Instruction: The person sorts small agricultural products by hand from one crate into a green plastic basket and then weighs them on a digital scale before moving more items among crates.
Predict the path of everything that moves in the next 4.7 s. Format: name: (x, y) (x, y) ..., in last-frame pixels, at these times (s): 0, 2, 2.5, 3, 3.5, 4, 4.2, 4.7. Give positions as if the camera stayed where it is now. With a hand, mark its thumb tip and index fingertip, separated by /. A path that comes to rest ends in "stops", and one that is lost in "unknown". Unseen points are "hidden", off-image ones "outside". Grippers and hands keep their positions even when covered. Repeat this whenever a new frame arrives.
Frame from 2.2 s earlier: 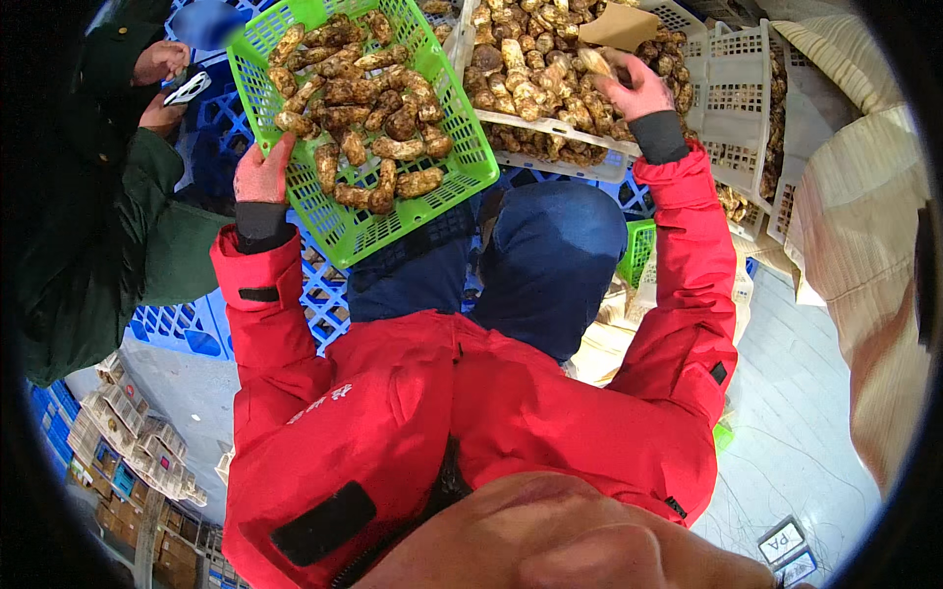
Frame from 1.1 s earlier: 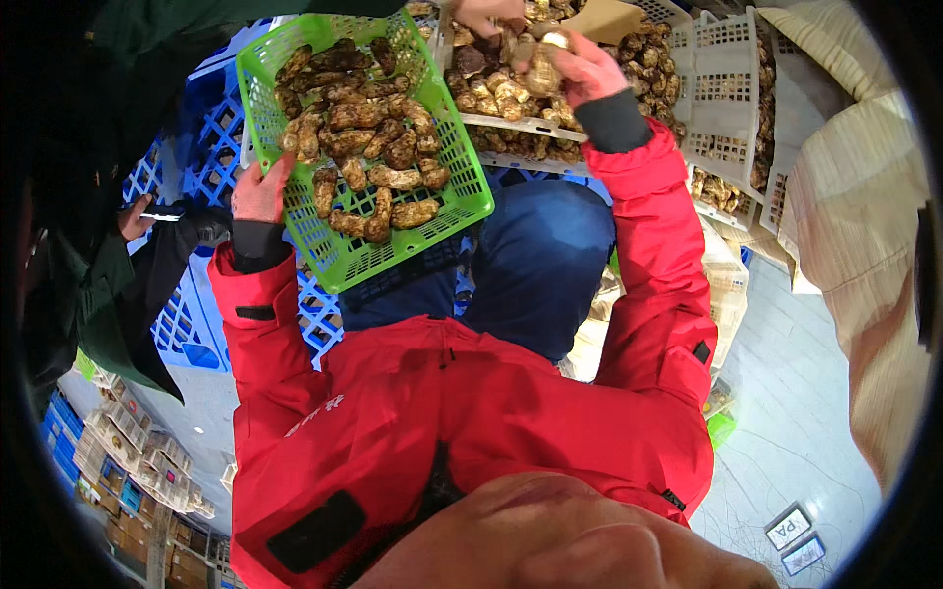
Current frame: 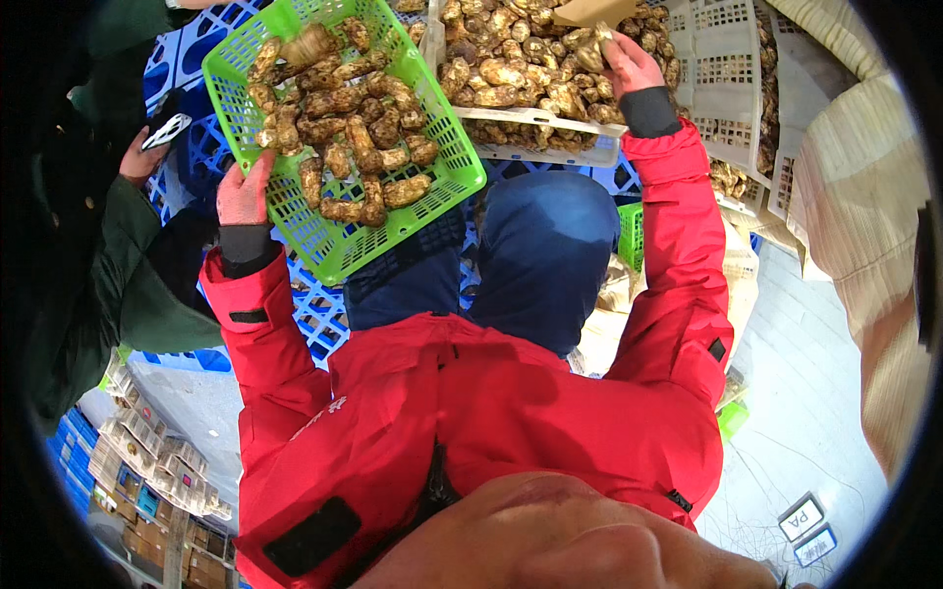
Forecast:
green plastic basket: (343, 130) (300, 105) (300, 112) (305, 122) (322, 130) (319, 136) (320, 143) (325, 137)
long pale mushroom: hidden (602, 85) (629, 72) hidden hidden hidden hidden hidden
left hand: (267, 153)/(273, 151) (236, 156)/(240, 152) (238, 164)/(242, 160) (243, 167)/(250, 165) (258, 180)/(265, 179) (254, 209)/(259, 204) stops
right hand: (608, 50)/(601, 32) (600, 91)/(600, 71) (646, 47)/(628, 35) (597, 63)/(601, 62) (586, 36)/(578, 13) (615, 71)/(634, 61) (626, 64)/(644, 55) (605, 31)/(629, 34)

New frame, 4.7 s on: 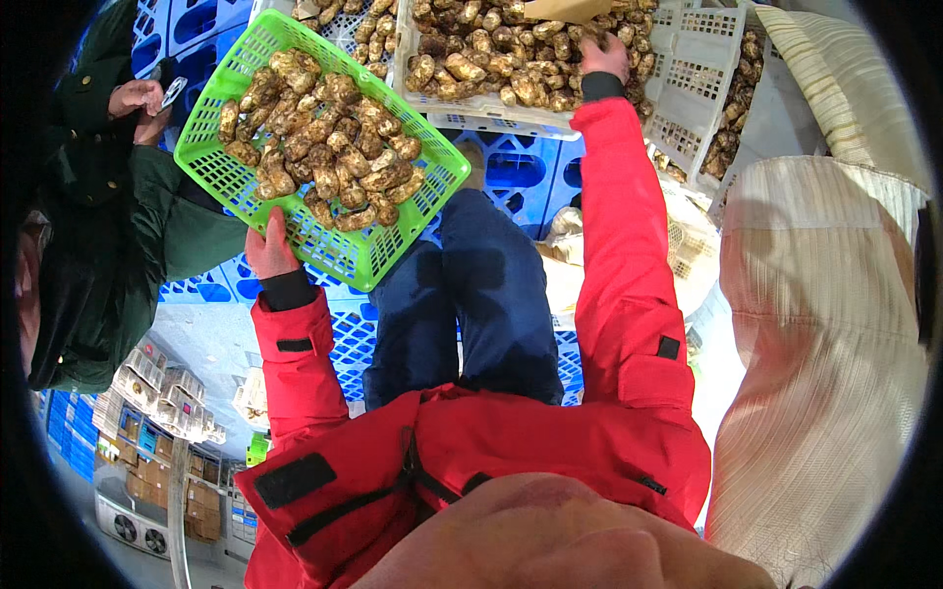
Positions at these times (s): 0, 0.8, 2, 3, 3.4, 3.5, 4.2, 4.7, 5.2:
green plastic basket: (320, 147) (321, 148) (299, 180) (273, 369) (268, 413) (264, 412) (260, 406) (252, 437) (184, 453)
thick brown mushroom: (589, 40) (337, 171) hidden hidden hidden hidden hidden hidden hidden
left hand: (273, 213)/(276, 205) (279, 209)/(282, 204) (278, 243)/(286, 238) (319, 403)/(323, 393) (325, 435)/(326, 424) (324, 431)/(326, 422) (322, 427)/(322, 417) (293, 452)/(299, 441) (201, 457)/(209, 448)
right hand: (579, 37)/(607, 37) (415, 122)/(413, 61) (406, 143)/(400, 99) (282, 331)/(260, 281) (252, 408)/(222, 420) (244, 404)/(221, 418) (168, 442)/(183, 433) (136, 428)/(125, 413) (162, 404)/(163, 396)

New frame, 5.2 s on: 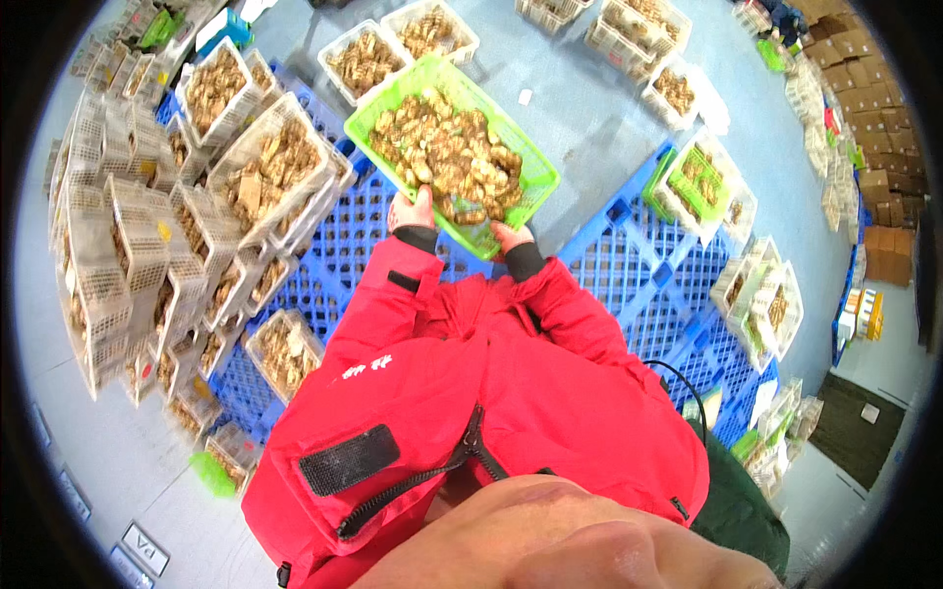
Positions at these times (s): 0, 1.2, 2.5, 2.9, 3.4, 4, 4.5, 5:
green plastic basket: (451, 153) outside outside outside outside outside (173, 13) (182, 30)
mottled tan mushroom: hidden hidden outside (249, 1) (200, 35) (193, 27) (190, 47) (199, 51)
left hand: (433, 184)/(426, 189) outside outside (235, 6)/(236, 10) (190, 37)/(196, 38) (189, 21)/(198, 24) (186, 48)/(189, 45) (196, 50)/(199, 49)
right hand: (498, 219)/(498, 217) outside outside outside outside outside (235, 9)/(236, 13) (221, 38)/(218, 43)

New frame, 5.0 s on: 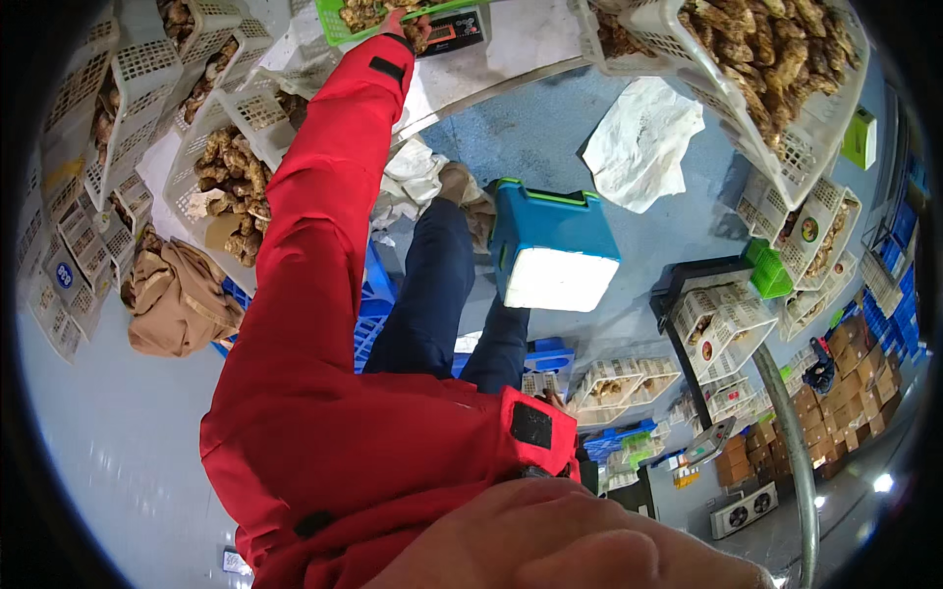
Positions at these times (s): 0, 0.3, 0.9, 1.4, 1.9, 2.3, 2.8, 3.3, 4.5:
green plastic basket: (386, 9) (406, 3) stops
mottled tan mushroom: (417, 34) (444, 123) (438, 181) (435, 171) (448, 194) (487, 233) (526, 346) (573, 369) (635, 488)
left hand: (400, 7)/(416, 15) (439, 88)/(456, 101) (430, 147)/(444, 158) (429, 137)/(440, 147) (442, 167)/(444, 161) (478, 195)/(499, 175) (538, 333)/(552, 317) (601, 369)/(599, 349) (642, 489)/(637, 484)
right hand: (558, 393)/(550, 391) (531, 360)/(528, 358) (538, 342)/(534, 338) (535, 340)/(532, 337) (535, 320)/(531, 316) (492, 250)/(505, 215) (534, 360)/(550, 324) (573, 403)/(579, 395) (555, 426)/(557, 421)

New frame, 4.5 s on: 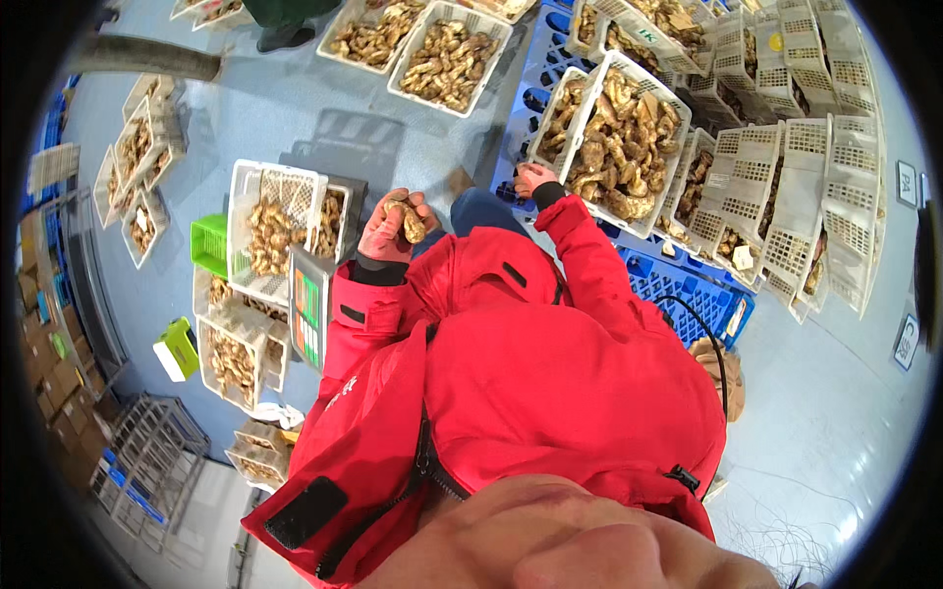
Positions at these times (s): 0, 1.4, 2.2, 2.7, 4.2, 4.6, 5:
mottled tan mushroom: (411, 222) (381, 244) (414, 346) (414, 339) (418, 349) (412, 343) (409, 348)
left hand: (393, 210)/(402, 193) (359, 246)/(361, 224) (416, 360)/(421, 336) (407, 362)/(403, 345) (392, 361)/(403, 331) (381, 361)/(398, 327) (383, 365)/(393, 332)
right hand: (519, 169)/(512, 168) (452, 93)/(438, 95) (403, 352)/(384, 337) (427, 336)/(406, 329) (421, 359)/(421, 364) (420, 339)/(420, 354) (416, 340)/(423, 351)

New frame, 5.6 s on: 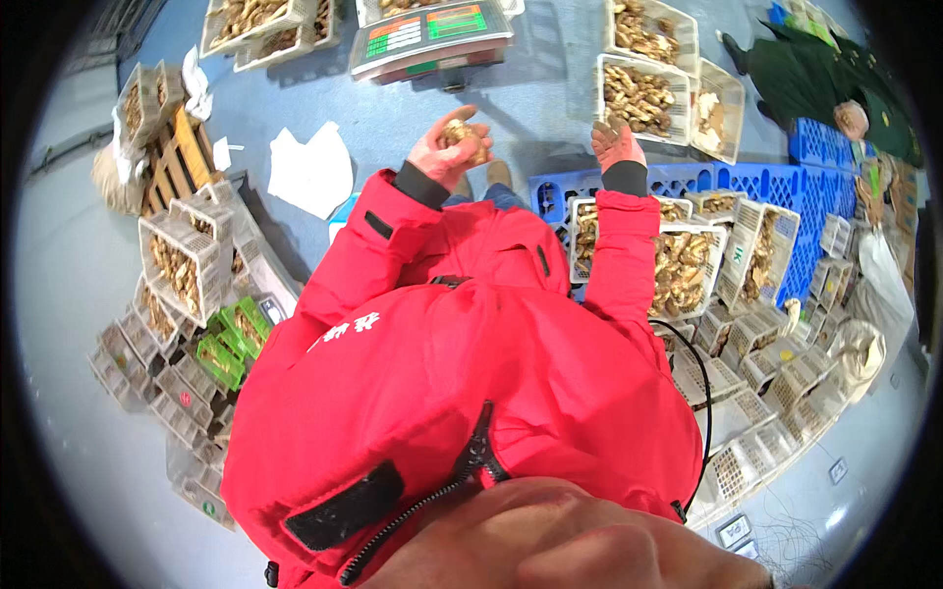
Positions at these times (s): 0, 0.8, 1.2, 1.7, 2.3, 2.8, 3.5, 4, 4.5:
mottled tan mushroom: (463, 140) (472, 135) (437, 156) (418, 181) (389, 265) (353, 325) (315, 350) (315, 338) (319, 336)
cream and brown mushroom: hidden (726, 98) (607, 69) (452, 63) (345, 159) (294, 235) hidden hidden hidden
left hand: (473, 141)/(472, 111) (425, 108)/(481, 109) (397, 139)/(442, 128) (384, 179)/(409, 155) (367, 279)/(367, 253) (343, 337)/(341, 319) (311, 352)/(309, 344) (309, 340)/(308, 328) (314, 338)/(311, 327)
right hand: (620, 123)/(605, 121) (742, 97)/(726, 81) (634, 69)/(605, 47) (456, 39)/(433, 45) (322, 157)/(318, 155) (282, 242)/(281, 238) (315, 277)/(320, 279) (318, 265)/(326, 264) (321, 254)/(331, 252)

